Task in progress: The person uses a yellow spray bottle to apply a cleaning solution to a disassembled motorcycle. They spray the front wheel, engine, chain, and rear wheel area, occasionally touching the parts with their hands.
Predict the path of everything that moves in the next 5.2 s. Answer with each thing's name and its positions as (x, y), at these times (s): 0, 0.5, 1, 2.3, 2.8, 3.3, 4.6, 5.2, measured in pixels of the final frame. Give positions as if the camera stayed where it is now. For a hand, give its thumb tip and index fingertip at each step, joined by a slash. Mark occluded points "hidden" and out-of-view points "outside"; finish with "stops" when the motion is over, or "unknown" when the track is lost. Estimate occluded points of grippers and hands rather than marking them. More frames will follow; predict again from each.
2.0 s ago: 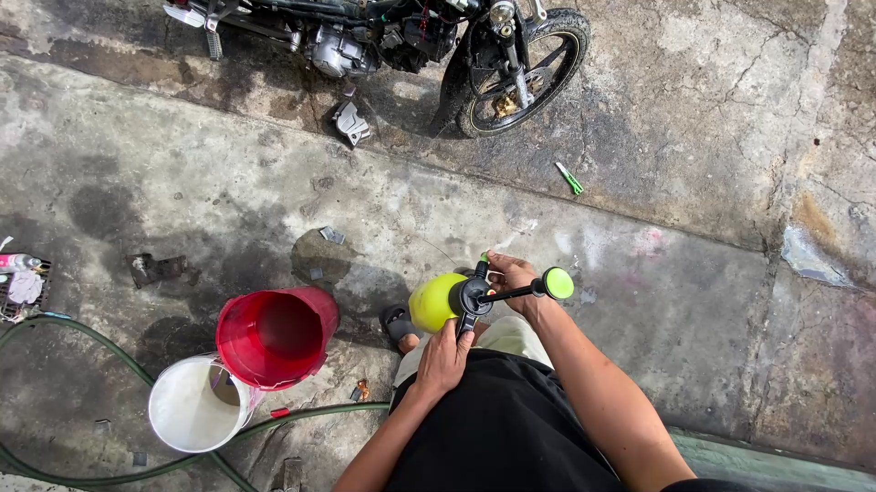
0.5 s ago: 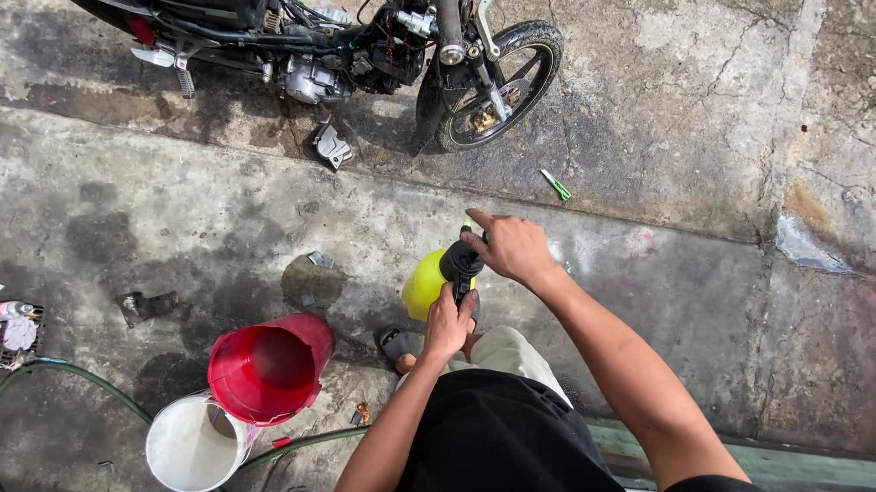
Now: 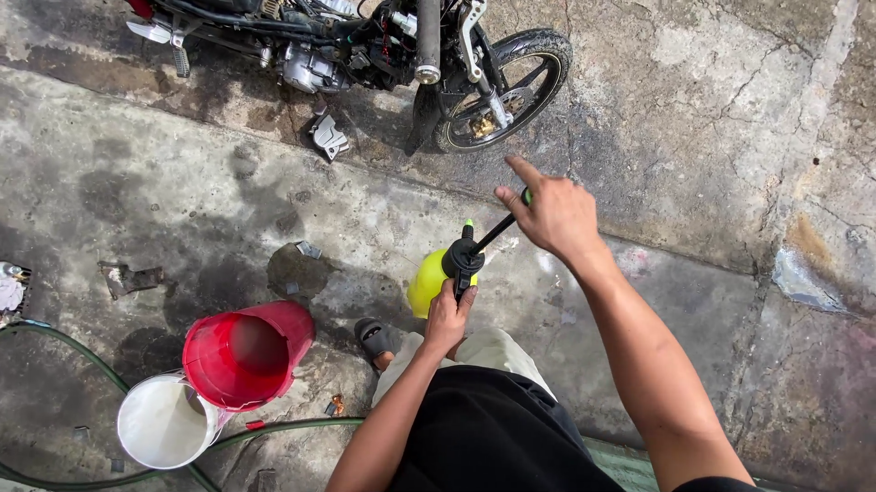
yellow pump spray bottle: (441, 277) (457, 261) (465, 212) outside outside outside (457, 140) (472, 159)
motorcycle front wheel: (504, 92) (504, 92) (504, 92) (504, 92) (504, 91) (505, 101) (518, 117) (516, 100)
black motorcycle handlebar: (428, 27) (428, 27) (428, 27) (428, 27) outside outside outside outside
left hand: (474, 283)/(462, 287) (485, 262)/(476, 269) (502, 256)/(491, 226) (333, 317)/(334, 316) (439, 30)/(433, 20) (397, 68)/(370, 65) (334, 103)/(311, 99) (375, 82)/(349, 84)
right hand: (502, 191)/(509, 165) (478, 203)/(486, 173) (473, 214)/(469, 229) outside outside outside (464, 116)/(470, 130) (469, 155)/(477, 162)

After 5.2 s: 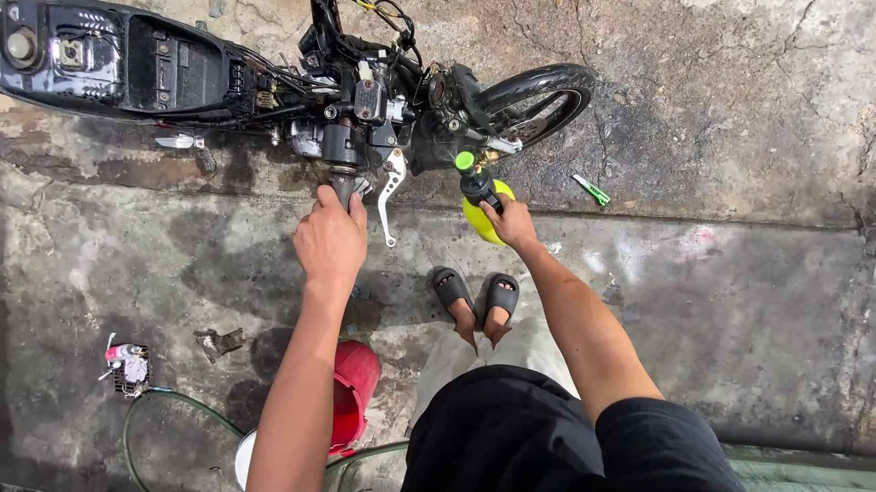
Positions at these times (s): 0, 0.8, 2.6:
yellow pump spray bottle: (485, 205) (513, 203) (582, 150)
black motorcycle handlebar: (339, 68) (367, 61) hidden
left hand: (358, 201)/(335, 207) (433, 198)/(429, 183) unknown
right hand: (480, 204)/(492, 204) (509, 214)/(516, 215) (571, 163)/(577, 160)

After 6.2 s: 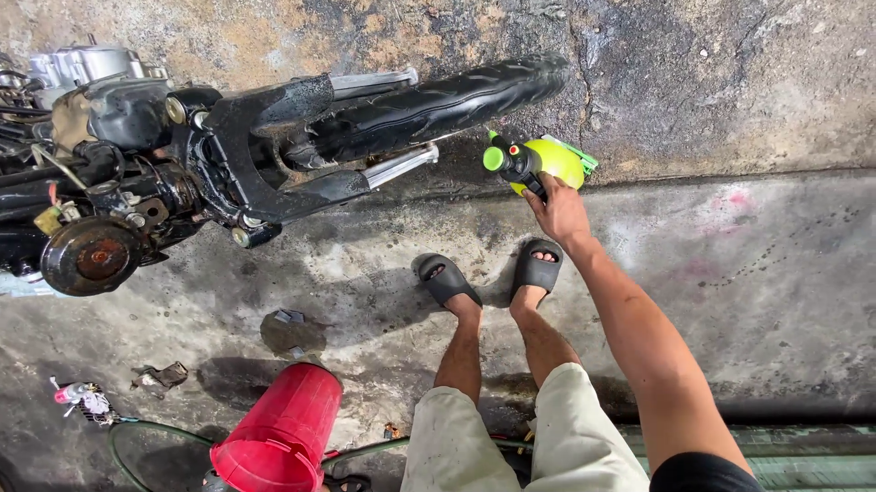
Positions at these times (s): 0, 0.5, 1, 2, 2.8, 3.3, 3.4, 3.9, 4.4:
yellow pump spray bottle: (542, 164) (507, 169) (557, 170) (562, 128) (571, 132) (561, 130) (566, 130) (572, 125) (560, 129)
motorcycle front wheel: (431, 112) (431, 112) (431, 112) (498, 81) (477, 98) (476, 94) (470, 89) (472, 96) (467, 97)
right hand: (525, 193)/(537, 180) (493, 206)/(502, 185) (548, 198)/(560, 185) (549, 170)/(555, 147) (551, 178)/(553, 153) (550, 177)/(557, 153) (554, 177)/(561, 152) (549, 173)/(556, 147) (538, 175)/(544, 149)

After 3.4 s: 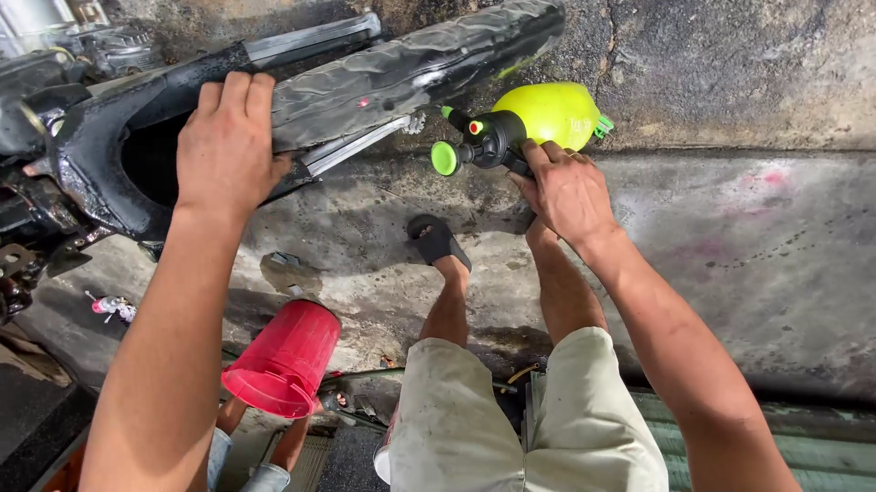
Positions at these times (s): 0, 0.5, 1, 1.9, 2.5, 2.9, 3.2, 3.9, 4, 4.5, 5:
yellow pump spray bottle: (534, 122) (541, 115) (525, 121) (606, 121) outside outside outside outside outside outside outside
motorcycle front wheel: (397, 82) (408, 87) (398, 91) (387, 80) (353, 89) stops
left hand: (292, 164)/(268, 83) (337, 161)/(319, 87) (329, 137)/(354, 76) (345, 148)/(358, 82) (364, 247)/(334, 212) (576, 139)/(549, 122) (600, 73)/(566, 68) outside outside outside outside
right hand: (514, 178)/(525, 148) (508, 173)/(520, 141) (493, 177)/(504, 144) (604, 173)/(618, 146) (603, 10)/outside outside outside outside outside outside outside

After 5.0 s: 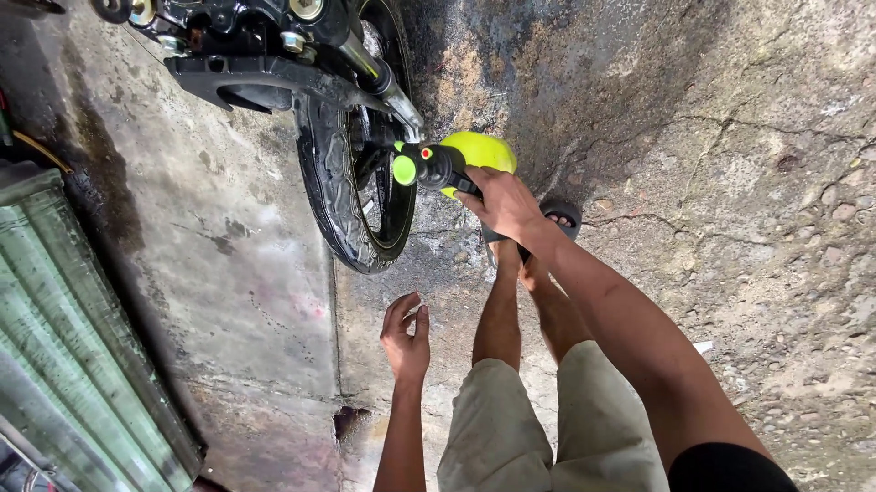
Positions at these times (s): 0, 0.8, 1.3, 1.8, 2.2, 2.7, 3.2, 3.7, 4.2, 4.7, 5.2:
yellow pump spray bottle: (467, 159) (479, 217) (481, 172) (496, 53) (524, 57) (534, 103) (455, 101) (480, 125) (424, 103) outside hidden
left hand: (421, 307)/(415, 294) (414, 314)/(407, 302) (360, 250)/(305, 242) (335, 241)/(282, 231) (478, 169)/(376, 104) (408, 99)/(361, 165) (396, 145)/(369, 176) (466, 169)/(408, 153) (413, 363)/(367, 337) (328, 352)/(271, 296) unknown
right hand: (461, 199)/(463, 177) (475, 254)/(470, 236) (475, 189)/(480, 180) (488, 113)/(499, 90) (517, 144)/(524, 110) (534, 166)/(543, 154) (503, 172)/(510, 162) (515, 193)/(527, 180) (401, 166)/(462, 117) outside unknown

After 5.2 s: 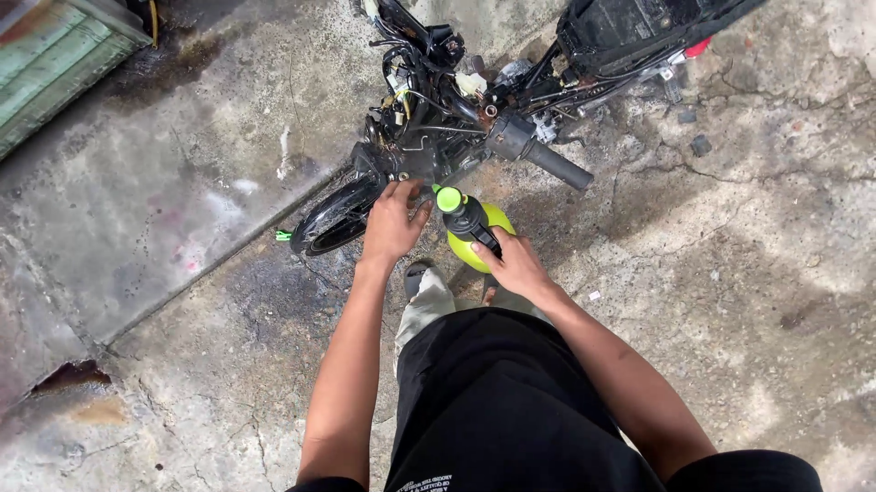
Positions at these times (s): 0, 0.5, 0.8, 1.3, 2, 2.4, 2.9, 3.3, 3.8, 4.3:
yellow pump spray bottle: (478, 232) (512, 248) (524, 273) (524, 281) (523, 252) (687, 268) (661, 176) (598, 166) (550, 135) (562, 153)
left hand: (427, 209)/(422, 187) (448, 235)/(443, 210) (494, 277)/(485, 228) (539, 312)/(521, 225) (545, 278)/(496, 207) (716, 287)/(628, 232) (692, 192)/(602, 166) (615, 162)/(559, 170) (576, 135)/(519, 141) (583, 157)/(536, 162)
right hand: (474, 245)/(485, 248) (529, 250)/(533, 265) (549, 271)/(549, 295) (548, 274)/(539, 301) (561, 231)/(543, 237) (710, 254)/(718, 281) (684, 177)/(690, 192) (591, 140)/(611, 156) (550, 129)/(558, 138) (563, 148)/(570, 154)

